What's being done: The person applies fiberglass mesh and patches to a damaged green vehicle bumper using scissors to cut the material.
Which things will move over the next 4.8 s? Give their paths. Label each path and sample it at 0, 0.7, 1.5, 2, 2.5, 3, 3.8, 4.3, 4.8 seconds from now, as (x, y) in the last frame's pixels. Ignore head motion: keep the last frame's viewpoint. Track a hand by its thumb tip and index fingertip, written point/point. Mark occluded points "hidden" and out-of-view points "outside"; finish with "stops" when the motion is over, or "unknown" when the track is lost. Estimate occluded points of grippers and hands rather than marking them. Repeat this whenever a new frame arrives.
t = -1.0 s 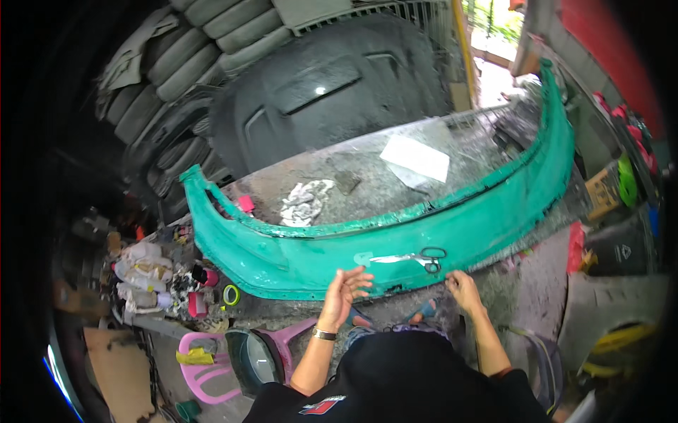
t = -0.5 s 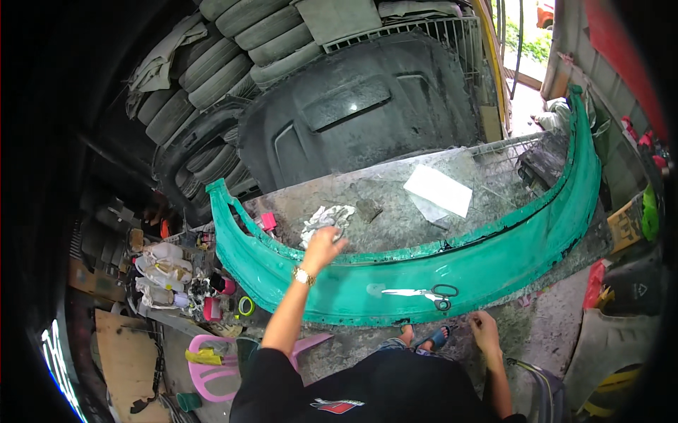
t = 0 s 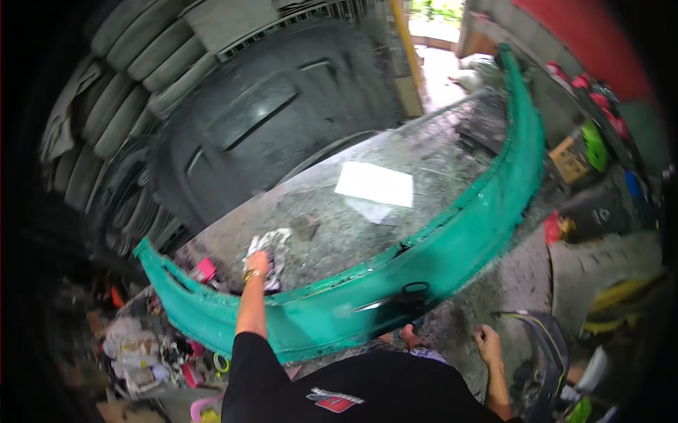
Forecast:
translucent white fiberglass mesh sheet: (375, 184) (375, 184) (367, 180) (369, 176) (384, 182) (384, 165) (446, 261) (489, 282) (476, 263)
left hand: (264, 257)/(265, 256) (341, 214)/(333, 214) (357, 200)/(357, 198) (362, 187)/(360, 186) (366, 187)/(356, 182) (357, 171)/(356, 171) (399, 283)/(397, 290) (455, 311)/(452, 304) (473, 273)/(469, 269)
right hand: (476, 335)/(479, 332) (449, 310)/(449, 304) (490, 349)/(490, 349) (492, 315)/(491, 314) (511, 301)/(510, 301) (504, 253)/(500, 251) (473, 264)/(465, 262) (517, 271)/(513, 267) (501, 253)/(493, 250)

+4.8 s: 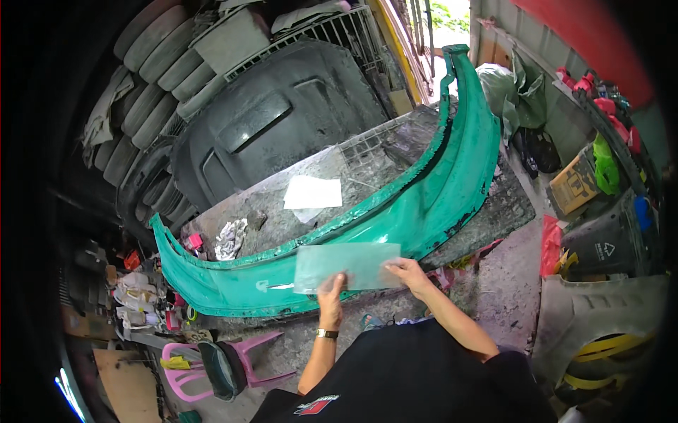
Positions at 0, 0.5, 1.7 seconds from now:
translucent white fiberglass mesh sheet: (346, 268) (242, 335) (329, 159)
black-handled metal scissors: (305, 287) (305, 287) (412, 274)
left hand: (341, 276)/(346, 272) (240, 345)/(243, 341) (344, 187)/(348, 186)
right hand: (389, 266)/(385, 261) (333, 298)/(331, 293) (429, 282)/(419, 279)

